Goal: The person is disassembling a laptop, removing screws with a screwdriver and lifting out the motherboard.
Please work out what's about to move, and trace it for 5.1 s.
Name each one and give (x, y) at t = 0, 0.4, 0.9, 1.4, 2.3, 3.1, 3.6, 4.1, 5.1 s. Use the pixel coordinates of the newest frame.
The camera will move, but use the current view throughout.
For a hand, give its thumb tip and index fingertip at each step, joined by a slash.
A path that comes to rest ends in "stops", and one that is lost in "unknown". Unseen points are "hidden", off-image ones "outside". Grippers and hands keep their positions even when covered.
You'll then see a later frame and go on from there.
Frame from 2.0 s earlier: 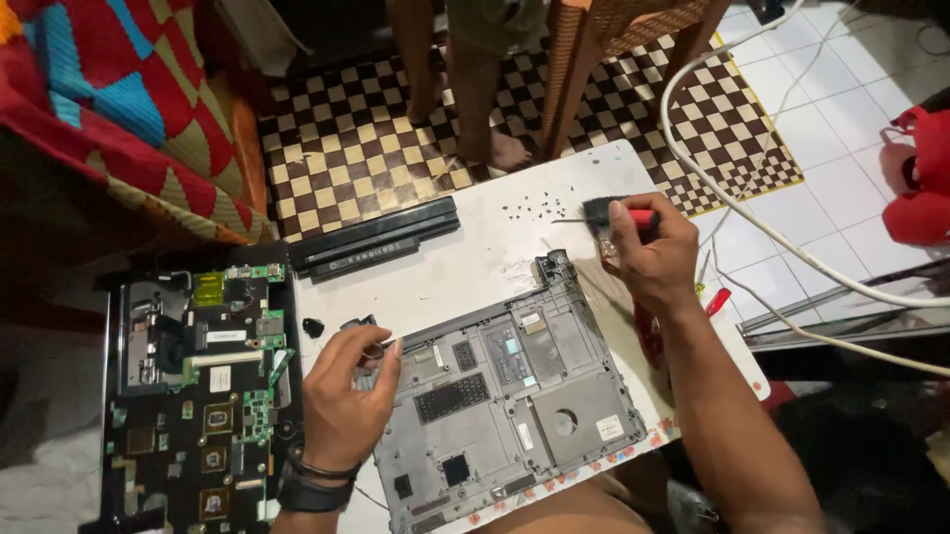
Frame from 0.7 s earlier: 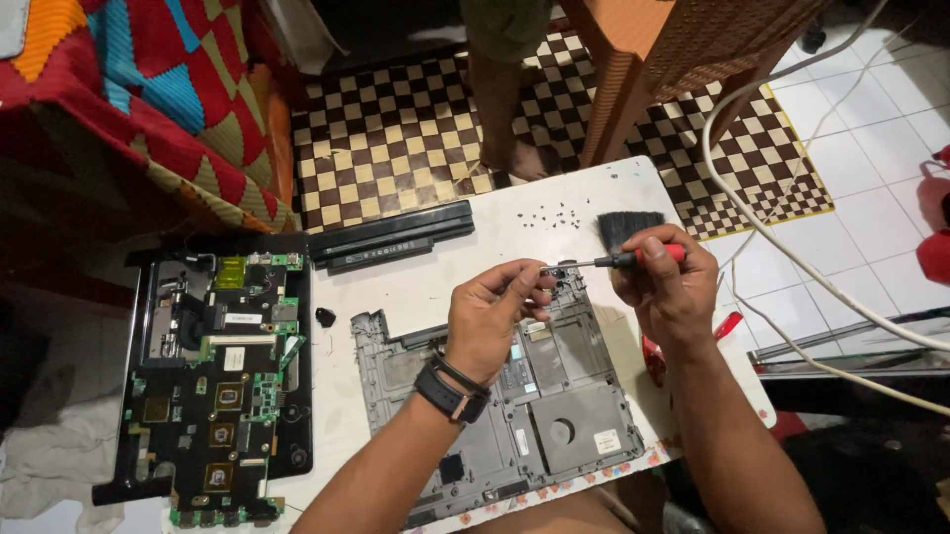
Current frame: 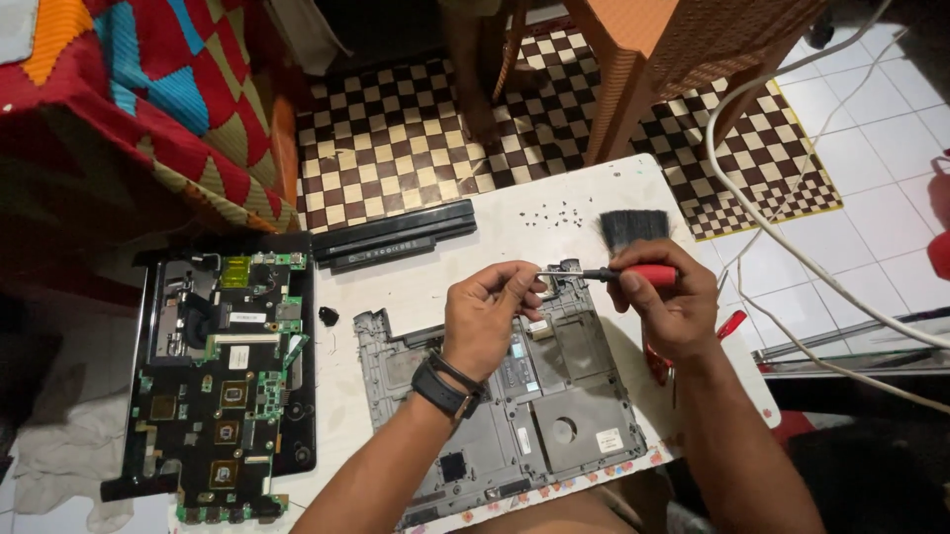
red-handled screwdriver with black collar: (612, 274) (619, 260) (599, 254) (586, 250) (574, 241) (568, 236) stops
left hand: (528, 271)/(537, 270) (542, 293)/(537, 281) (538, 293)/(536, 283) (567, 277)/(560, 257) (573, 269)/(577, 229) (570, 263)/(583, 218) (568, 264)/(569, 211) (566, 262)/(566, 216) (562, 296)/(550, 251)
right hand: (623, 271)/(615, 264) (623, 249)/(626, 251) (577, 245)/(594, 254) (560, 250)/(585, 253) (572, 245)/(575, 227) (559, 237)/(562, 221) (558, 242)/(572, 234) (554, 246)/(578, 233) (558, 238)/(552, 225)

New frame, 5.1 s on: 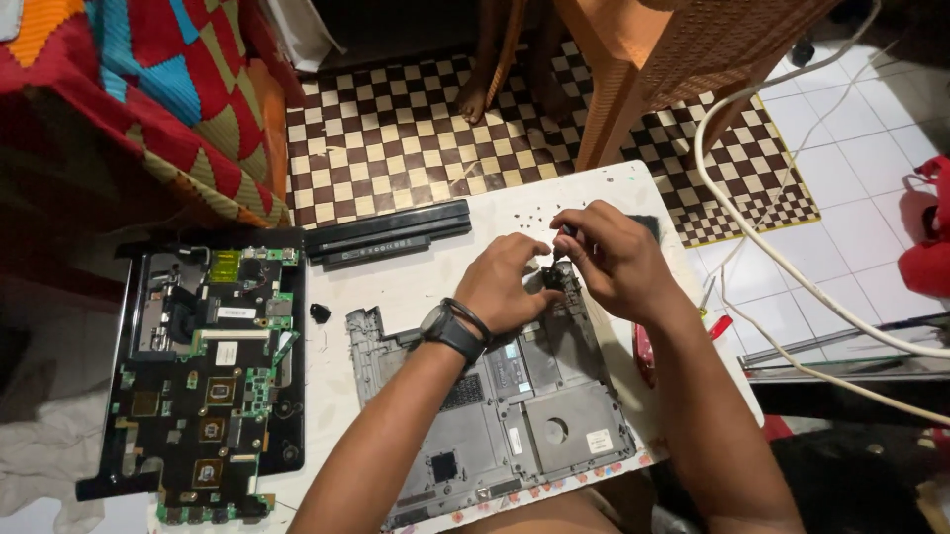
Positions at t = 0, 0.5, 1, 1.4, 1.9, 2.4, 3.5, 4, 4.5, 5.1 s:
red-handled screwdriver with black collar: (566, 239) (566, 238) (569, 239) (570, 241) (592, 236) (587, 238) (578, 246) stops
small black plastic hinge cover: (319, 311) (319, 311) (319, 311) (319, 311) (319, 311) hidden (372, 311) stops
left hand: (558, 297)/(547, 252) (560, 291)/(544, 266) (557, 283)/(541, 269) (558, 284)/(542, 270) (557, 291)/(534, 258) (324, 307)/(318, 307) (359, 309)/(362, 308) (356, 324)/(354, 331) (375, 323)/(367, 309) (367, 321)/(369, 314)
right hand: (557, 238)/(552, 225) (557, 237)/(562, 234) (554, 236)/(572, 238) (549, 235)/(576, 238) (593, 220)/(609, 223) (593, 221)/(608, 227) (579, 226)/(599, 232) stops

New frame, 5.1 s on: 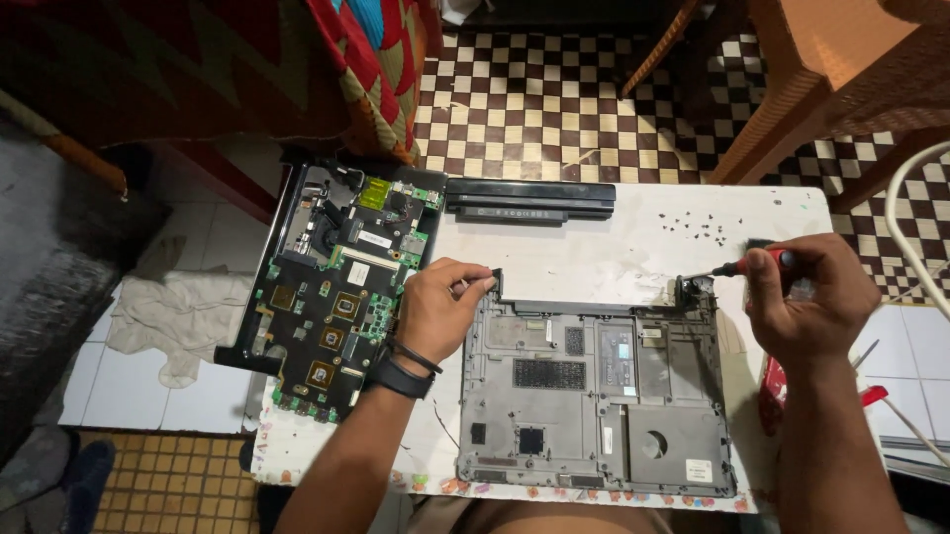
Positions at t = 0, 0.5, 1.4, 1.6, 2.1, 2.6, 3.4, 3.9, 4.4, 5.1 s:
red-handled screwdriver with black collar: (738, 267) (736, 269) (733, 273) (735, 273) (738, 274) (738, 275) (732, 277) (734, 277) (734, 271) (744, 231)
left hand: (488, 280)/(490, 274) (495, 290)/(489, 265) (494, 290)/(487, 276) (488, 288)/(488, 274) (489, 288)/(489, 266) (487, 297)/(486, 273) (460, 293)/(489, 276) (467, 292)/(493, 276) (492, 289)/(489, 276) (491, 291)/(488, 276)
right hand: (751, 248)/(766, 260) (754, 249)/(763, 258) (754, 254)/(762, 258) (753, 253)/(760, 258) (758, 256)/(767, 263) (759, 254)/(768, 263) (750, 257)/(758, 264) (752, 256)/(758, 265) (751, 254)/(757, 263) (756, 234)/(774, 223)

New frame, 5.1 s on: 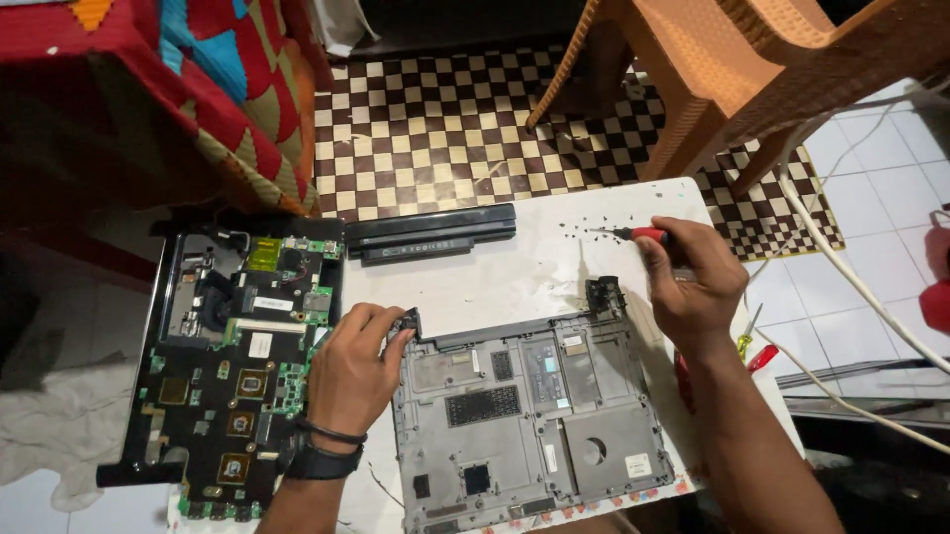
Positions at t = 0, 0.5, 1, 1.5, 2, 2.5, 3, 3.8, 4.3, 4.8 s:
red-handled screwdriver with black collar: (628, 233) (614, 239) (612, 241) (595, 304) (572, 357) (575, 354) (573, 369) (564, 369) (549, 361) (553, 346)
left hand: (407, 333)/(401, 318) (410, 338)/(397, 309) (406, 328)/(384, 290) (435, 350)/(448, 327) (462, 384)/(487, 378) (462, 383)/(469, 382) (472, 405)/(470, 389) (466, 394)/(469, 384) (455, 374)/(461, 363) (413, 350)/(418, 325)
right hand: (638, 235)/(651, 221) (625, 248)/(635, 228) (624, 247)/(634, 229) (637, 309)/(631, 280) (620, 359)/(610, 323) (626, 358)/(615, 321) (630, 375)/(617, 330) (614, 380)/(605, 342) (588, 378)/(586, 342) (602, 358)/(597, 322)

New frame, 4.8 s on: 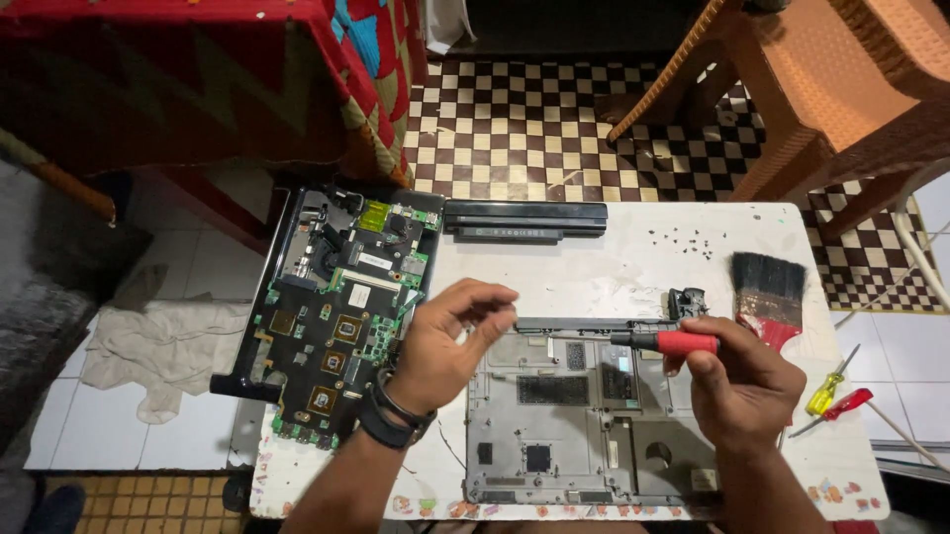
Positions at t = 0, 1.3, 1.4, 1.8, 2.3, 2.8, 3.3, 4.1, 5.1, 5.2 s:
red-handled screwdriver with black collar: (641, 340) (511, 275) (508, 275) (500, 275) (496, 280) (487, 280) stops
left hand: (511, 319)/(516, 297) (489, 318)/(476, 290) (488, 317)/(476, 290) (488, 320)/(475, 288) (498, 294)/(488, 291) (488, 285)/(491, 271) (489, 296)/(488, 268) (485, 299)/(479, 251) (490, 290)/(483, 256) (489, 287)/(482, 258)
right hand: (694, 358)/(690, 324) (517, 278)/(505, 259) (514, 276)/(502, 256) (503, 275)/(497, 262) (483, 280)/(508, 257) (483, 294)/(489, 266) (490, 290)/(486, 278) (486, 293)/(498, 266) (491, 276)/(493, 274) (487, 272)/(494, 269)

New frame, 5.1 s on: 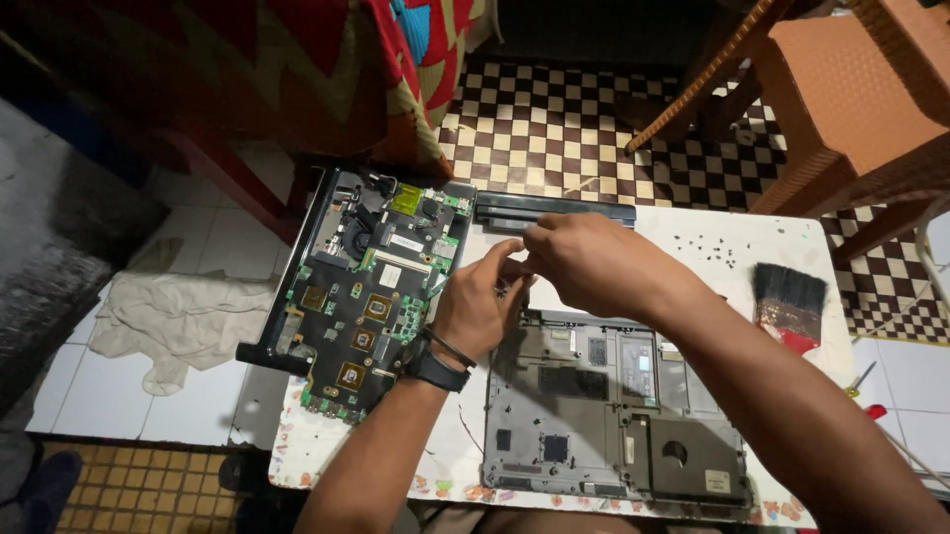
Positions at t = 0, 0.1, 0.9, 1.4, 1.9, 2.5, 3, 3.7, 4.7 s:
red-handled screwdriver with black collar: (527, 266) (525, 266) (532, 262) (531, 260) (530, 260) (529, 257) (531, 263) (532, 264) (744, 424)
left hand: (527, 277)/(523, 243) (527, 274)/(522, 245) (512, 304)/(517, 278) (511, 298)/(515, 276) (512, 299)/(515, 274) (512, 296)/(514, 273) (513, 299)/(514, 273) (512, 298)/(512, 274) (514, 305)/(511, 283)
right hand: (532, 262)/(533, 261) (529, 258)/(535, 256) (543, 256)/(537, 254) (536, 254)/(537, 247) (530, 254)/(526, 257) (536, 248)/(529, 250) (550, 260)/(538, 260) (545, 264)/(535, 255) (778, 457)/(778, 435)

